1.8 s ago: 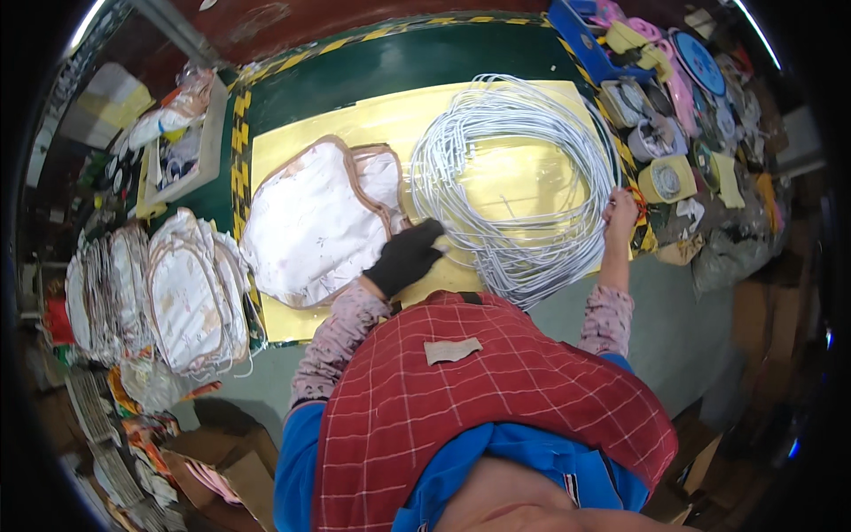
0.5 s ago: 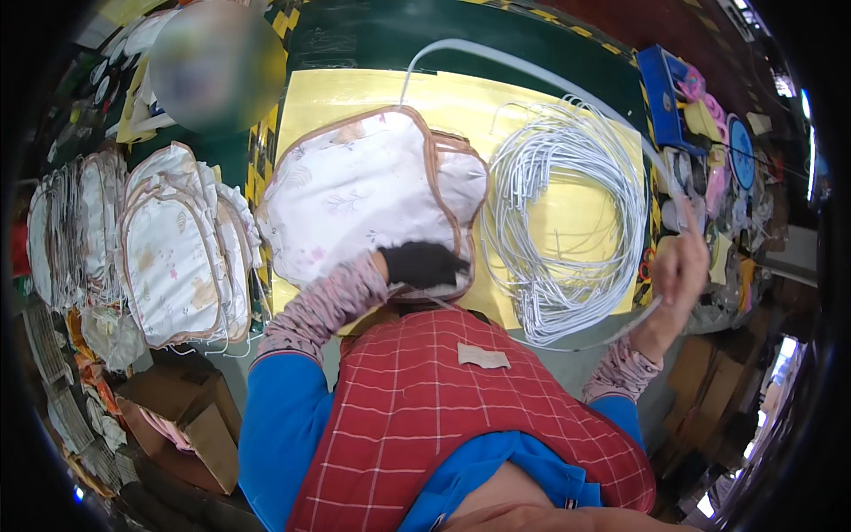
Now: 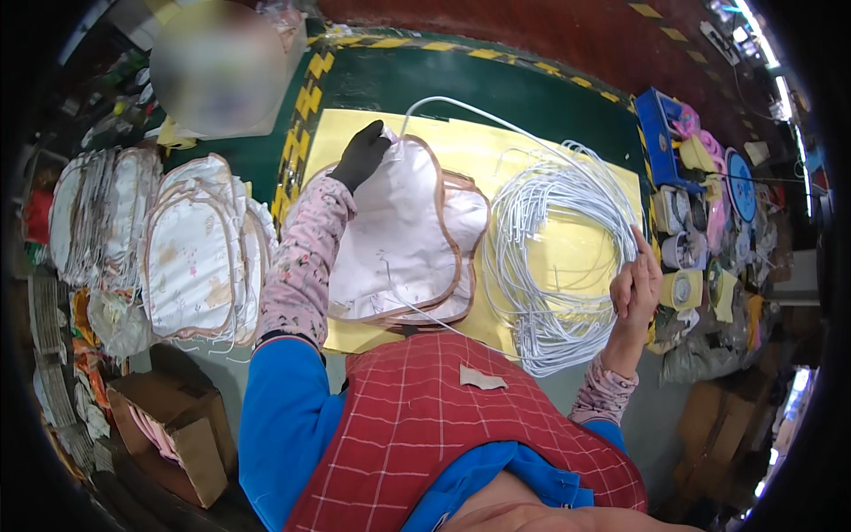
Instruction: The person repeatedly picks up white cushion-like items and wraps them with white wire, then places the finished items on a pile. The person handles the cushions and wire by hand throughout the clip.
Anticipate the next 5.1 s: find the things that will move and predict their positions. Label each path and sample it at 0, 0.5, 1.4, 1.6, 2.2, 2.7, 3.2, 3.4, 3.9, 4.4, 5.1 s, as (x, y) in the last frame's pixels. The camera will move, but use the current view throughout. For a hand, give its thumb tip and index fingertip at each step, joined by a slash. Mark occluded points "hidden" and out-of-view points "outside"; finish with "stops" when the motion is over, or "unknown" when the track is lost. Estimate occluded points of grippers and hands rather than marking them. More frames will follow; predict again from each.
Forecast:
white fabric cover with brown trim: (388, 226) (389, 222) (450, 252) (466, 239) (386, 197) (140, 183) (193, 233) stops
white fabric cover with brown trim: hidden (399, 276) (399, 276) (399, 276) (399, 276) (399, 276) (399, 276) (399, 276) (399, 276) (399, 276) (393, 226)
bent white wire: (578, 166) (587, 208) (550, 385) (562, 409) hidden hidden hidden hidden hidden hidden hidden
bent white wire: hidden hidden hidden hidden hidden (619, 264) (628, 236) (636, 214) (718, 205) (585, 128) (577, 157)
left hand: (381, 141)/(382, 136) (335, 168)/(347, 149) (409, 250)/(403, 226) (342, 246)/(338, 217) (249, 253)/(253, 236) (178, 260)/(164, 249) (447, 281)/(449, 252) (534, 328)/(551, 293) (514, 353)/(523, 341) (454, 285)/(469, 275) (371, 135)/(377, 131)
right hand: (641, 249)/(629, 225) (649, 295)/(635, 266) (580, 323)/(561, 291) (596, 333)/(594, 304) (567, 221)/(537, 245) (619, 265)/(620, 262) (624, 253)/(616, 254) (640, 254)/(627, 246) (702, 285)/(682, 246) (622, 214)/(621, 187) (648, 285)/(640, 254)

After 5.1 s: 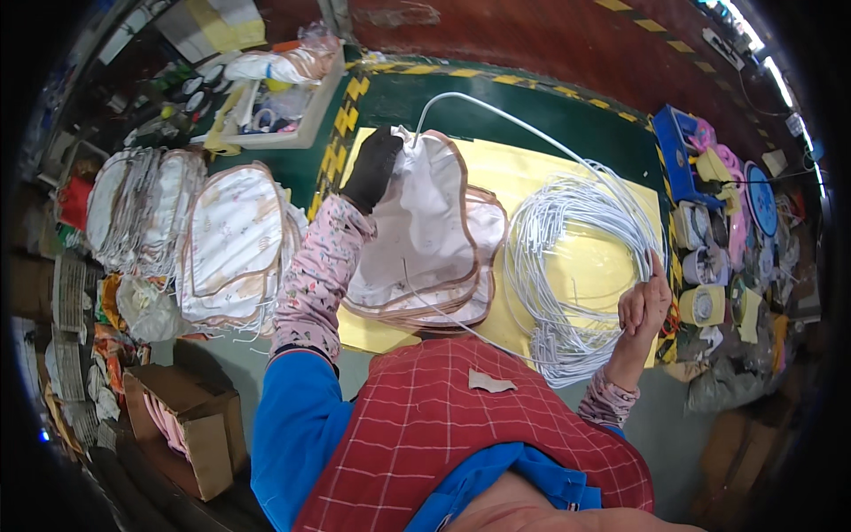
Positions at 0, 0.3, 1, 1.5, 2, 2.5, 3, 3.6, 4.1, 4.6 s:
white fabric cover with brown trim: (415, 219) (413, 220) (402, 237) (402, 271) (500, 252) (462, 258) (388, 146) (210, 216) (226, 244) (226, 244)
bent white wire: (578, 160) (600, 180) (609, 197) (548, 404) (551, 393) (554, 382) (511, 274) hidden hidden hidden
bent white wire: hidden hidden hidden hidden hidden hidden hidden (641, 296) (675, 200) (590, 150)
left hand: (398, 144)/(404, 141) (370, 165)/(380, 154) (367, 188)/(371, 163) (582, 290)/(609, 270) (389, 188)/(382, 166) (365, 274)/(376, 246) (249, 215)/(237, 199) (225, 228)/(208, 216) (543, 300)/(553, 266) (457, 285)/(465, 277)
right hand: (653, 276)/(645, 248) (663, 302)/(656, 271) (667, 326)/(660, 288) (581, 291)/(574, 246) (621, 298)/(604, 274) (573, 278)/(561, 259) (544, 231)/(519, 248) (637, 296)/(641, 300) (661, 227)/(654, 208) (622, 210)/(618, 188)

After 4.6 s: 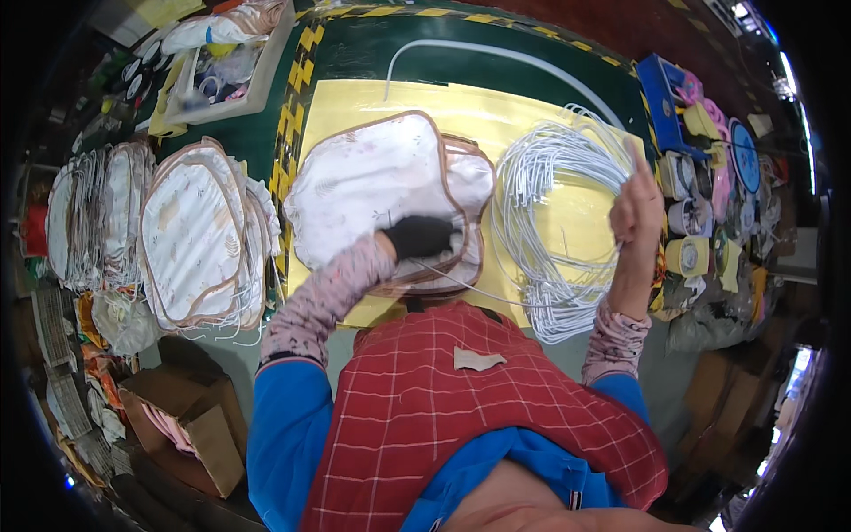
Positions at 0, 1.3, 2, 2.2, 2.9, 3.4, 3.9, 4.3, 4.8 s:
white fabric cover with brown trim: (366, 193) (369, 225) (382, 245) (416, 268) (503, 223) (470, 252) (379, 121) (131, 174) (197, 215)
bent white wire: (598, 104) (615, 189) (609, 177) (567, 206) (536, 365) (542, 374) (523, 236) hidden hidden
bent white wire: hidden hidden hidden hidden hidden hidden hidden (633, 247) (683, 185)
left hand: (444, 247)/(452, 236) (314, 128)/(327, 115) (359, 175)/(356, 144) (460, 189)/(460, 167) (356, 165)/(353, 142) (346, 229)/(337, 192) (215, 234)/(204, 214) (181, 208)/(161, 203) (480, 251)/(488, 214)
right hand: (636, 175)/(628, 147) (666, 289)/(655, 257) (663, 275)/(658, 242) (629, 272)/(623, 234) (618, 273)/(610, 253) (593, 279)/(586, 265) (557, 209)/(525, 221) (634, 247)/(634, 247) (675, 215)/(664, 197)

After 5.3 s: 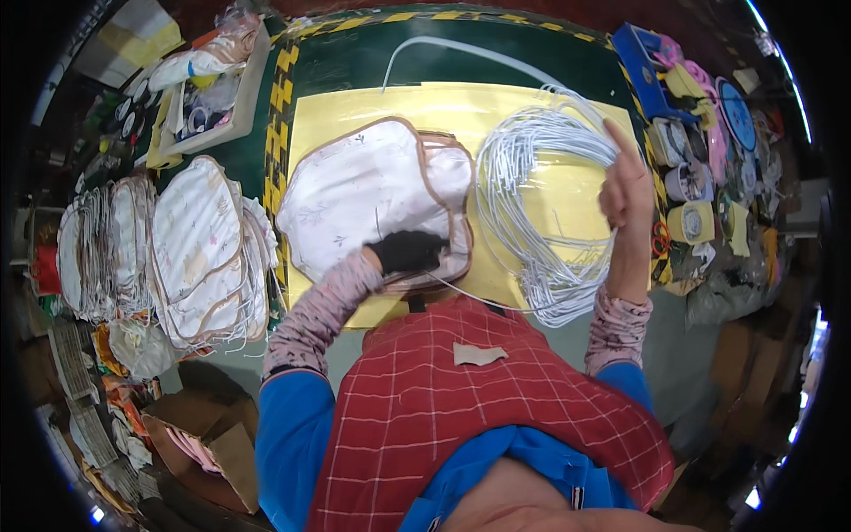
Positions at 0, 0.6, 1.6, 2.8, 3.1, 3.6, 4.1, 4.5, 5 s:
white fabric cover with brown trim: (362, 197) (381, 191) (408, 193) (346, 257) (319, 127) (156, 213) (180, 234) stops
bent white wire: (578, 100) (546, 113) (588, 329) (529, 308) (467, 204) hidden hidden hidden hidden
bent white wire: hidden hidden hidden hidden hidden (634, 237) (669, 226) (608, 207) (581, 94)
left hand: (433, 251)/(443, 236) (359, 104)/(357, 102) (213, 188)/(222, 158) (255, 272)/(259, 242) (194, 221)/(187, 213) (184, 230)/(172, 219) (466, 249)/(470, 229) (575, 330)/(592, 314) (434, 249)/(443, 237)
right hand: (627, 156)/(606, 130) (627, 218)/(614, 191) (614, 253)/(614, 230) (495, 238)/(494, 221) (511, 185)/(477, 196) (631, 238)/(635, 241) (666, 237)/(661, 234) (625, 250)/(591, 233) (635, 168)/(619, 143)

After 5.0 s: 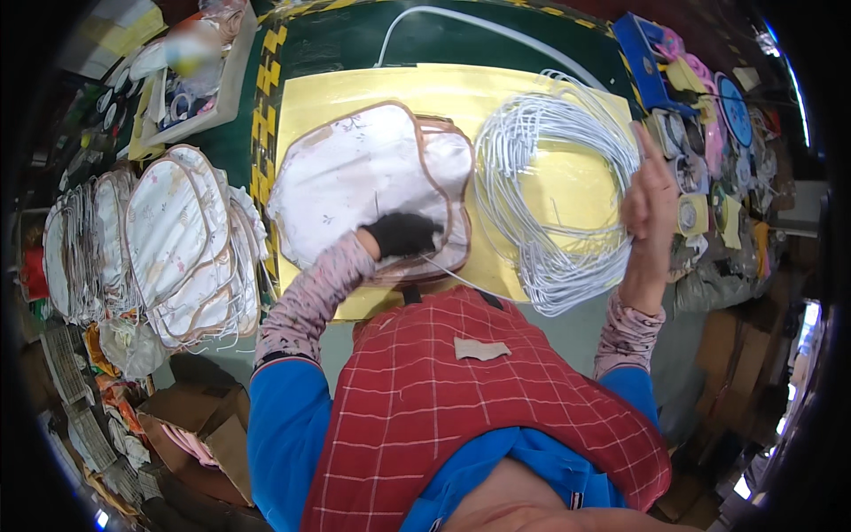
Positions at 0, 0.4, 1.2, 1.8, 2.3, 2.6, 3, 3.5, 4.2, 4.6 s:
white fabric cover with brown trim: (352, 186) (382, 188) (357, 186) (500, 187) (445, 192) (426, 189) (367, 210) (227, 125) (169, 221) (169, 221)
bent white wire: (598, 86) (555, 109) (592, 120) (598, 346) (547, 337) (526, 329) hidden hidden hidden hidden
bent white wire: hidden hidden hidden hidden hidden hidden hidden hidden (666, 200) (683, 159)
left hand: (431, 239)/(440, 226) (371, 102)/(367, 95) (295, 128)/(302, 113) (342, 141)/(355, 94) (406, 163)/(398, 124) (376, 173)/(360, 137) (235, 256)/(239, 228) (184, 250)/(182, 236) (419, 211)/(416, 182) (492, 280)/(499, 272)
right hand: (651, 169)/(634, 140) (627, 208)/(615, 181) (672, 245)/(658, 217) (635, 256)/(633, 216) (584, 241)/(573, 204) (566, 230)/(551, 200) (498, 232)/(484, 218) (558, 180)/(540, 175) (661, 207)/(659, 197) (691, 192)/(666, 171)

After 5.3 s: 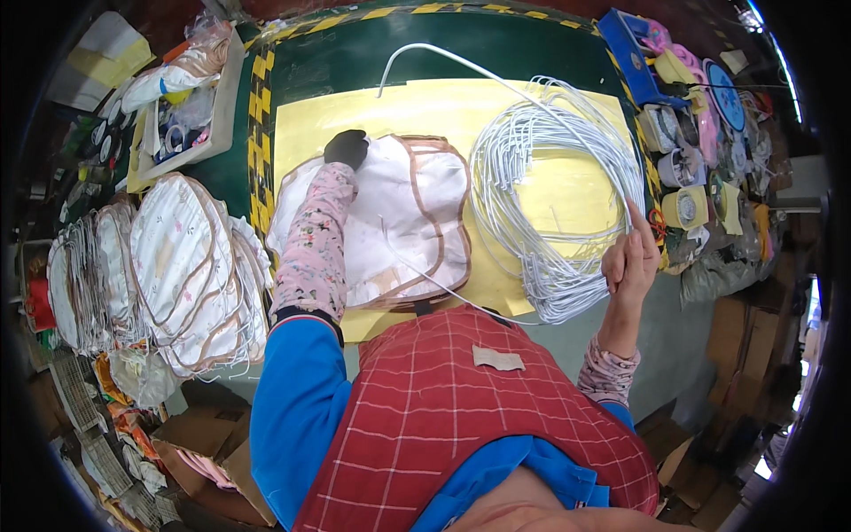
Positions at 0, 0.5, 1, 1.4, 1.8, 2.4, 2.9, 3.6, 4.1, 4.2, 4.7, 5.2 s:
white fabric cover with brown trim: (372, 219) (360, 227) (361, 317) (358, 279) (468, 252) (391, 282) (160, 200) (169, 255) stops
bent white wire: (578, 136) (562, 110) (574, 345) (565, 326) (558, 342) (523, 303) hidden hidden hidden hidden hidden hidden
bent white wire: hidden hidden hidden hidden hidden hidden hidden (682, 220) (673, 200) (669, 222) (709, 153) (683, 123)
left hand: (365, 140)/(363, 135) (304, 128)/(311, 125) (548, 205)/(549, 188) (479, 195)/(476, 168) (404, 186)/(394, 147) (291, 316)/(296, 279) (174, 286)/(156, 272) (473, 252)/(476, 225) (475, 291)/(478, 283) (462, 293)/(464, 287) (479, 282)/(481, 277) (467, 265)/(470, 259)
right hand: (635, 229)/(624, 201) (660, 226)/(643, 196) (577, 219)/(558, 177) (574, 229)/(558, 207) (600, 241)/(579, 228) (515, 221)/(489, 200) (575, 199)/(566, 191) (677, 226)/(673, 217) (690, 188)/(659, 165) (683, 165)/(655, 145) (708, 112)/(666, 76) (724, 216)/(714, 173)

